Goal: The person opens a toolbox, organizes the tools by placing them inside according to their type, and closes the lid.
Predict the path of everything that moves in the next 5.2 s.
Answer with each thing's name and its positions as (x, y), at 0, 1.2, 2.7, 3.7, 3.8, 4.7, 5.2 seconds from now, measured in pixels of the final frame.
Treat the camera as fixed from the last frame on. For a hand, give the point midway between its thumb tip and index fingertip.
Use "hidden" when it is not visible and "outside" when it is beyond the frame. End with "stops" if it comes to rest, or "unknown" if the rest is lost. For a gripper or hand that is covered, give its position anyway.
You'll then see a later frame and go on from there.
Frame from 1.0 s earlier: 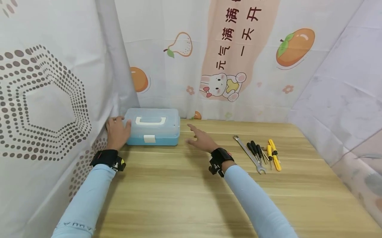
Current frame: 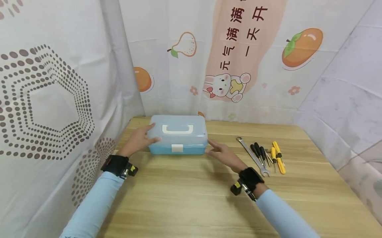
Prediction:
blue plastic toolbox with clear lid: (178, 136) (200, 147) (200, 147) (199, 147) (199, 147) (200, 155) (201, 152)
left hand: (159, 131) (178, 146) (179, 147) (178, 149) (178, 150) (174, 149) (174, 160)
right hand: (210, 145) (210, 172) (206, 171) (237, 157) (235, 157) (240, 146) (239, 128)

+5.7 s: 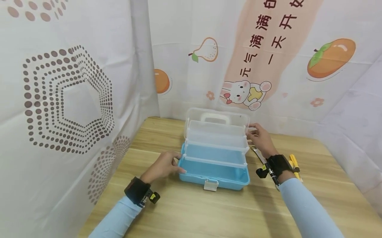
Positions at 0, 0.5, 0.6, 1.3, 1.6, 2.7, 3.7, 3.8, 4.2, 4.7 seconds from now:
silver combination wrench: (269, 166) (269, 166) (269, 166) (269, 166) (269, 166) (268, 168) (276, 162) (276, 161) (277, 160) (278, 158)
right hand: (251, 130) (245, 141) (244, 142) (260, 157) (277, 177) (279, 185) (287, 180) (288, 179) (289, 179) (290, 176)

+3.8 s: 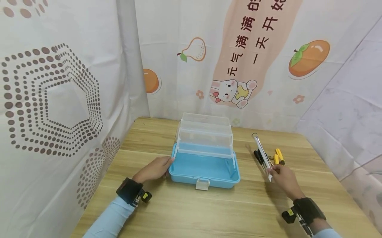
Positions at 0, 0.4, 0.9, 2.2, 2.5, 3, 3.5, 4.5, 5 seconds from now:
silver combination wrench: (263, 155) (264, 154) (264, 151) (260, 149) (256, 148) (253, 147) (247, 148) (237, 154) (231, 154)
right hand: (274, 172) (275, 172) (276, 169) (272, 166) (269, 166) (267, 166) (262, 167) (254, 169) (250, 170)

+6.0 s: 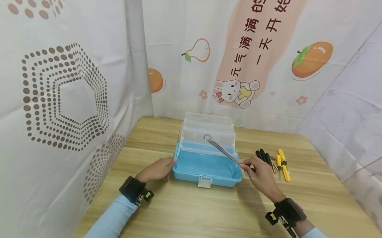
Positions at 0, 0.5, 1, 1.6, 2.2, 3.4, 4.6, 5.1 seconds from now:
silver combination wrench: (226, 153) (221, 153) (219, 153) (216, 154) (214, 155) (212, 159) (208, 166) (207, 170)
right hand: (246, 168) (243, 167) (240, 167) (238, 167) (235, 167) (233, 169) (229, 172) (228, 173)

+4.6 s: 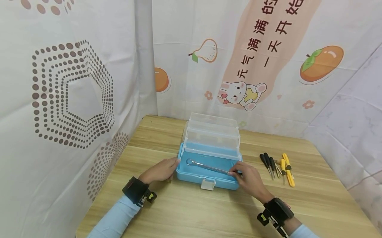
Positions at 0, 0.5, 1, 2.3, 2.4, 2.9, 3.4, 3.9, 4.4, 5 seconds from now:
silver combination wrench: (213, 169) (211, 172) (209, 175) stops
right hand: (233, 175) (232, 176) (231, 179) (233, 175) (239, 171) (293, 183) (298, 185) (301, 189) (305, 191) (306, 183)

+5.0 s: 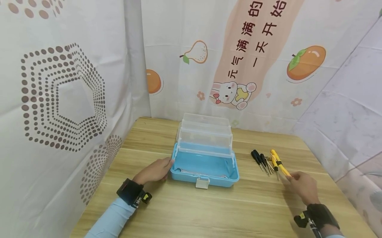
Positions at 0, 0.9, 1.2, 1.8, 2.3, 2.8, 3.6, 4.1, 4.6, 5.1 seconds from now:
large yellow-handled screwdriver: (281, 167) (280, 165) (280, 165) (277, 164) (275, 163) (273, 162) (270, 161) (268, 160) (265, 160) (264, 160)
right hand: (296, 178) (294, 177) (294, 177) (292, 176) (289, 175) (287, 174) (283, 173) (282, 172) (279, 172) (277, 172)

